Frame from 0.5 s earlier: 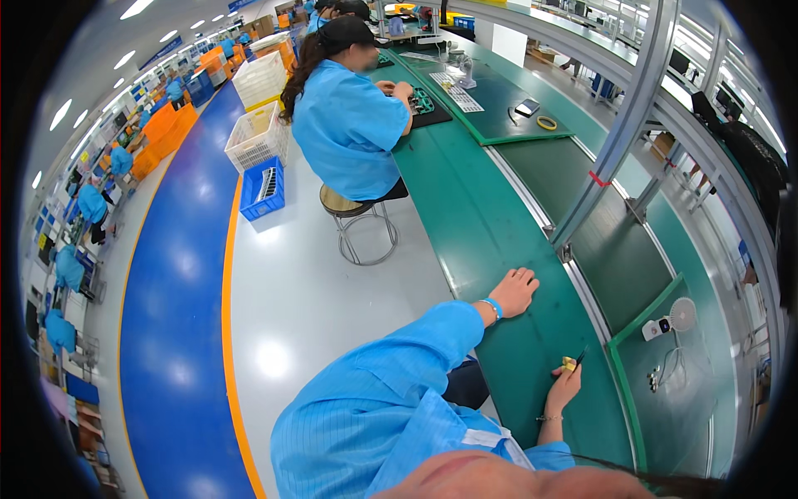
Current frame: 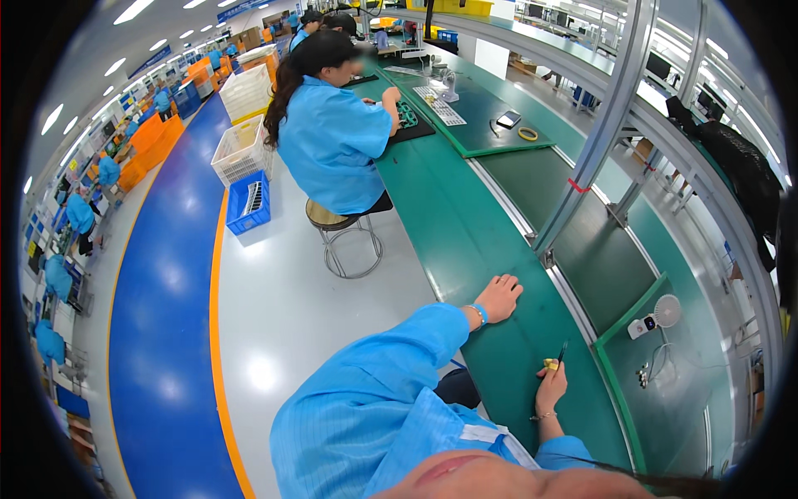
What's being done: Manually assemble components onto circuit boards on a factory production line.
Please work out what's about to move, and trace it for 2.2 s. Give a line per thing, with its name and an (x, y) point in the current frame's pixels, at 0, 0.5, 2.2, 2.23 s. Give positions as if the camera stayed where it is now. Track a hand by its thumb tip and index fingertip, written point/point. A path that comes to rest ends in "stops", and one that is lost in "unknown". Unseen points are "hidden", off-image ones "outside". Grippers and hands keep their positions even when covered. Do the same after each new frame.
thin black hand tool: (560, 358) (570, 378) (552, 424) (553, 422)
right hand: (555, 361)/(546, 367) (573, 369)/(570, 363) (549, 416)/(547, 416) (549, 415)/(549, 415)

